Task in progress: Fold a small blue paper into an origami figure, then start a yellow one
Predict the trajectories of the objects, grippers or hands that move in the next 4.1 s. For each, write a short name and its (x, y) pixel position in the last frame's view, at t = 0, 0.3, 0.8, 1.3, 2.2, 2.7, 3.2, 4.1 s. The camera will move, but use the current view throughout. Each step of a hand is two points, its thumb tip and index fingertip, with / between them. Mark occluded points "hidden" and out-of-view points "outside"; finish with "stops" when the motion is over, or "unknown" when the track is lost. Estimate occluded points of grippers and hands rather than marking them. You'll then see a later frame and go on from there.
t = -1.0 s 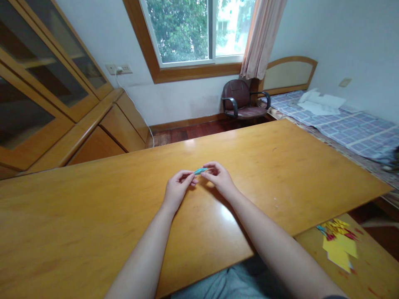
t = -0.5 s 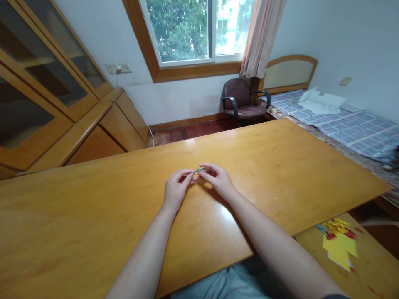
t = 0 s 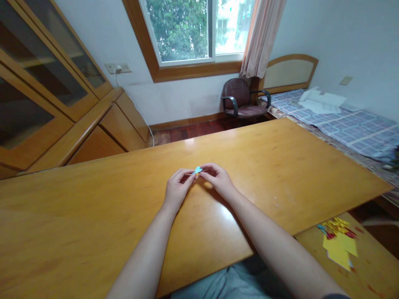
left hand: (195, 176)/(196, 174) (196, 177)/(197, 174) (191, 172)/(190, 173) (194, 174)/(193, 176) (196, 176)/(195, 180) (198, 179)/(198, 183) (198, 178)/(199, 181) (195, 177)/(197, 176)
right hand: (201, 174)/(200, 169) (201, 175)/(200, 171) (203, 170)/(203, 167) (204, 169)/(204, 173) (209, 164)/(205, 168) (203, 172)/(204, 167) (201, 174)/(203, 170) (202, 177)/(201, 177)

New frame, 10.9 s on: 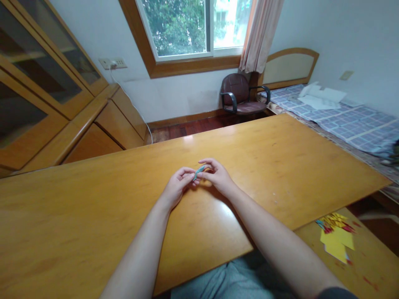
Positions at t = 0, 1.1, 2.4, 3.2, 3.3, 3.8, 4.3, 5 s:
right hand: (198, 176)/(200, 164) (198, 173)/(195, 171) (198, 175)/(194, 176) (198, 172)/(197, 173) stops

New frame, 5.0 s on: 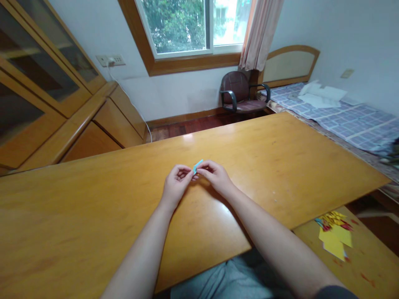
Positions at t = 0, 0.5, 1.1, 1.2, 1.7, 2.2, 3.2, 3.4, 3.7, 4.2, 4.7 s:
left hand: (195, 173)/(189, 172) (196, 173)/(190, 171) (197, 175)/(192, 172) (198, 175)/(192, 173) (197, 173)/(195, 174) (197, 175)/(197, 177) stops
right hand: (198, 171)/(197, 171) (198, 171)/(197, 169) (198, 171)/(198, 168) (198, 170)/(199, 163) (199, 169)/(203, 154) (199, 170)/(202, 155) (198, 171)/(202, 155) (198, 171)/(202, 155) (198, 170)/(202, 155) (198, 170)/(202, 156) (197, 172)/(200, 158)

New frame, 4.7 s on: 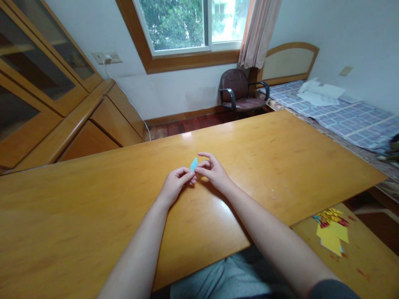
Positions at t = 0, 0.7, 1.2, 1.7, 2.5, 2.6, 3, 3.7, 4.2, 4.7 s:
right hand: (196, 171)/(199, 156) (197, 170)/(198, 160) (197, 171)/(196, 171) (197, 173)/(196, 171) (197, 172)/(197, 171) (197, 172)/(197, 171) (196, 171)/(199, 165) (196, 171)/(200, 162) stops

